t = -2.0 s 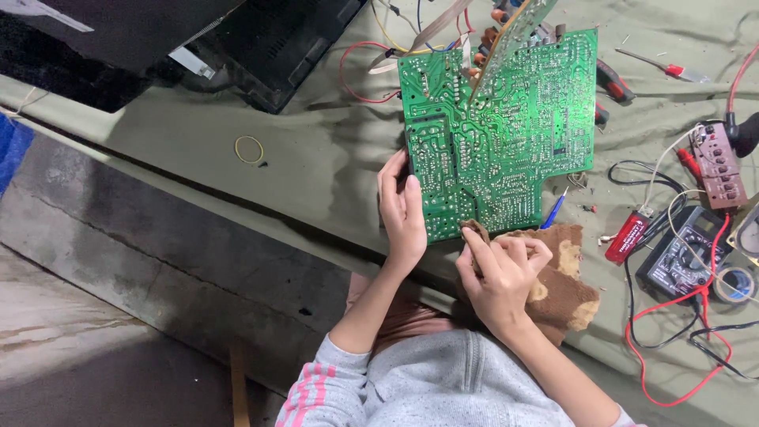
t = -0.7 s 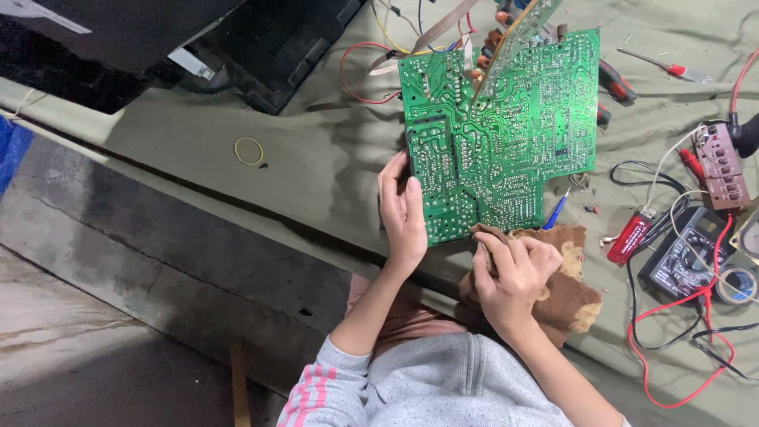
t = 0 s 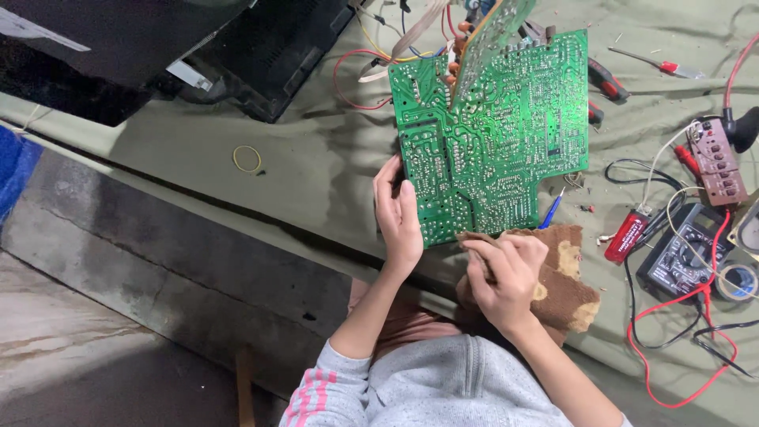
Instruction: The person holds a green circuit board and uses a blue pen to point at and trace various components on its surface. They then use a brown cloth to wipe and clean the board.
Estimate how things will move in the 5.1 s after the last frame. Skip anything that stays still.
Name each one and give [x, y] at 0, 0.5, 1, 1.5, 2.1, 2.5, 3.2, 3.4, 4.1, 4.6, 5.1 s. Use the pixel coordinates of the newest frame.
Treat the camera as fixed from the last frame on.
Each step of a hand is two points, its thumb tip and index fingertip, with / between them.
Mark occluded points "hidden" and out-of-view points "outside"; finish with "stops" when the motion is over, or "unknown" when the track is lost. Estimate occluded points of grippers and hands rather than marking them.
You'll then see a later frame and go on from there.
right hand: [472, 250]/[466, 242] [464, 236]/[462, 223] [468, 242]/[463, 231] [458, 233]/[452, 219] [462, 235]/[456, 223] [456, 229]/[452, 221] [461, 241]/[454, 229] [459, 236]/[451, 230] [474, 223]/[468, 215] [470, 221]/[462, 215] [487, 230]/[479, 225]

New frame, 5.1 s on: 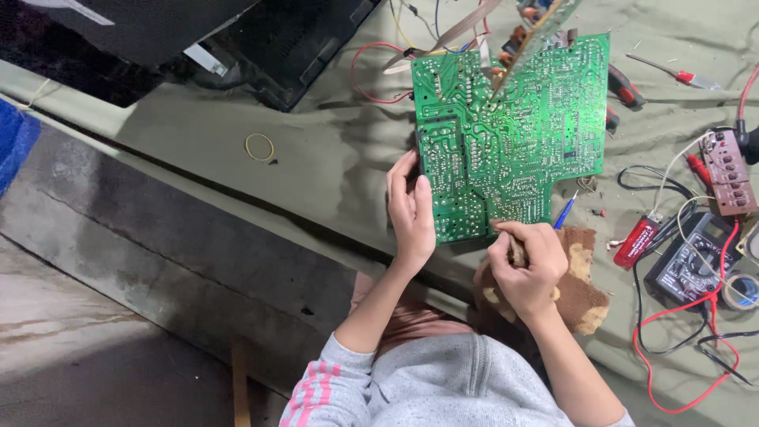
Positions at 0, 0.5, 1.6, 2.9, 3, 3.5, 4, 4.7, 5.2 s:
brown patterned cloth: [566, 283] [556, 276] [556, 275] [556, 276] [556, 276] [554, 274] [548, 275] stops
right hand: [503, 231]/[496, 225] [463, 234]/[458, 224] [460, 228]/[454, 221] [462, 231]/[460, 229] [463, 232]/[462, 229] [453, 232]/[452, 228] [447, 234]/[443, 228] [443, 237]/[435, 232] [465, 232]/[460, 225]

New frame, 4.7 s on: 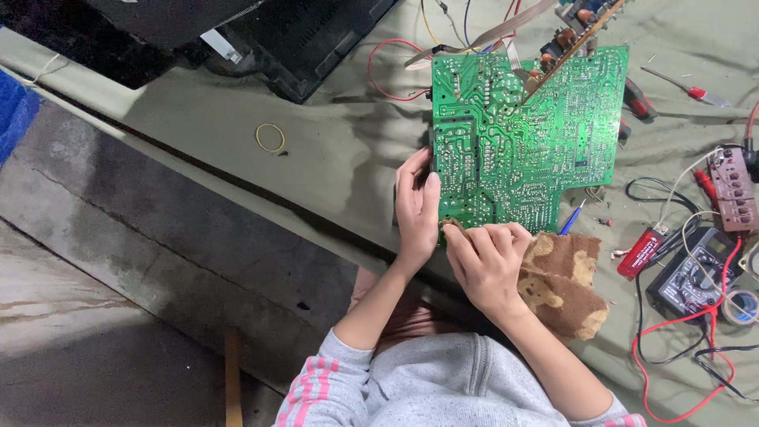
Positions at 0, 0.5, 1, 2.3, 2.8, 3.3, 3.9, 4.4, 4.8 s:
brown patterned cloth: [554, 280] [559, 279] [560, 276] [563, 281] [566, 284] [582, 294] [568, 295] [575, 284] [576, 283]
left hand: [432, 176]/[426, 153] [434, 173]/[426, 151] [433, 173]/[425, 151] [434, 174]/[426, 151] [434, 179]/[421, 155] [525, 248]/[511, 205] [503, 254]/[487, 242] [533, 266]/[534, 231] [527, 262]/[524, 241]
right hand: [455, 236]/[448, 231] [477, 232]/[473, 225] [464, 228]/[453, 226] [466, 237]/[456, 237] [484, 227]/[483, 212] [530, 243]/[546, 213] [553, 249]/[550, 228] [522, 260]/[538, 236] [524, 258]/[545, 235]

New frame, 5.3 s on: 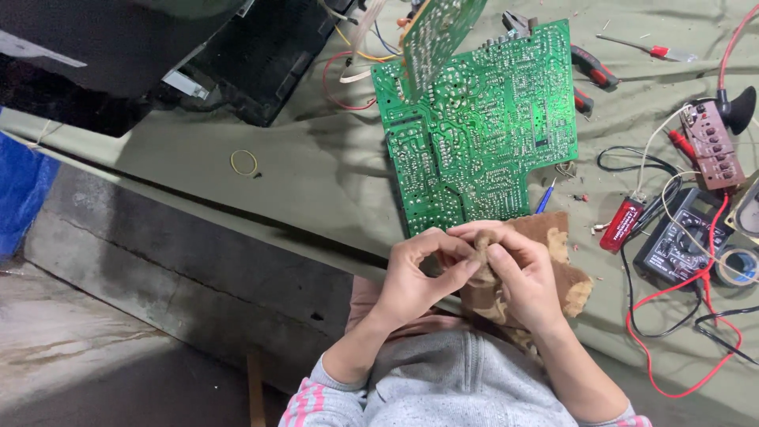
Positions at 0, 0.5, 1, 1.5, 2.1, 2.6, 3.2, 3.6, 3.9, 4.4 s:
brown patterned cloth: [528, 270] [526, 273] [513, 267] [506, 271] [514, 274] stops
left hand: [476, 266]/[473, 256] [385, 181]/[382, 160] [377, 186]/[378, 166] [380, 183]/[381, 164] [382, 183]/[382, 166] stops
right hand: [486, 245]/[463, 240] [449, 238]/[457, 235] [441, 238]/[444, 233] [433, 235]/[425, 229] [443, 251]/[438, 242] [441, 241]/[437, 234] [447, 240]/[443, 234] [446, 233]/[448, 229] [446, 241]/[444, 237] [447, 236]/[447, 227]

